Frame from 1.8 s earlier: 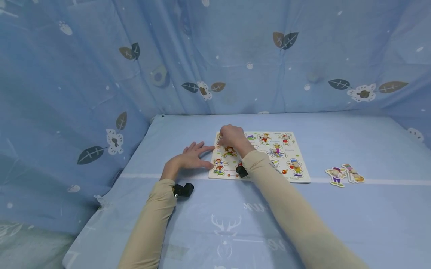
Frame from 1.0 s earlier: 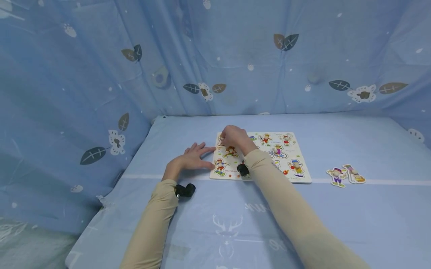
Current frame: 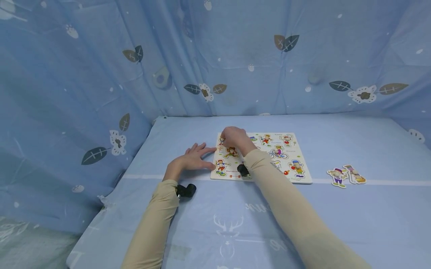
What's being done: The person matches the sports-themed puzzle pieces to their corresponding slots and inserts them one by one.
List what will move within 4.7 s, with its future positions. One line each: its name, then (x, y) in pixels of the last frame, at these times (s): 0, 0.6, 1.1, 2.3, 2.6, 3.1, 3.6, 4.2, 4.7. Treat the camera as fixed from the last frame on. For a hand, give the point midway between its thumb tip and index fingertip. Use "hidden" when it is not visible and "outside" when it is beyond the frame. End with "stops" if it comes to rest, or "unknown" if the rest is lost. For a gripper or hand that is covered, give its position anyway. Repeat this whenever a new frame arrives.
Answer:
right hand: (222, 143) (222, 143) (230, 142) (310, 144) (329, 149) (335, 167) (334, 178) (334, 177) (333, 174)

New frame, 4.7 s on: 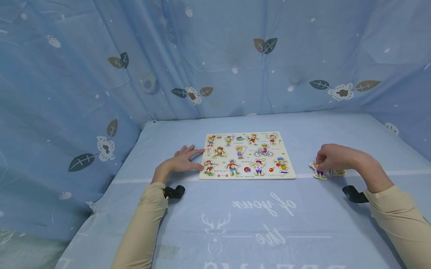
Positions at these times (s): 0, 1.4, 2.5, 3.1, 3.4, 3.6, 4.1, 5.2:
puzzle piece of child in purple cap and trousers: (319, 171) (307, 160) (257, 166) stops
right hand: (315, 169) (303, 159) (259, 162) (257, 165) (256, 166) (256, 166) (256, 167) (266, 158)

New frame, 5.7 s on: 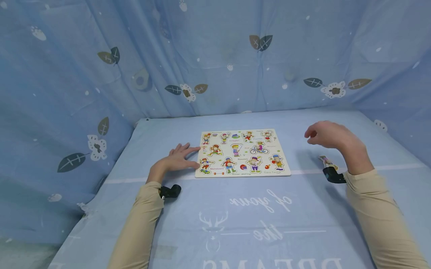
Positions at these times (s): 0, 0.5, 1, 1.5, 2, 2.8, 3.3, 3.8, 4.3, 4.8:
golfer puzzle piece with yellow base: (328, 162) (328, 162) (327, 163) (327, 163) (327, 162) (313, 156) (301, 152) (291, 150) (278, 147) (265, 141)

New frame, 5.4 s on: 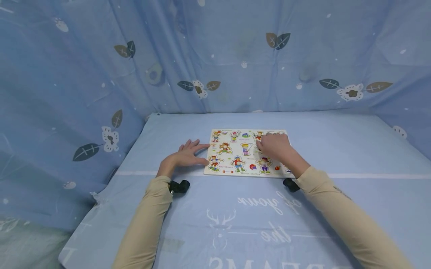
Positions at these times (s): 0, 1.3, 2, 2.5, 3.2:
golfer puzzle piece with yellow base: (259, 142) (243, 149) stops
right hand: (261, 146) (244, 147) stops

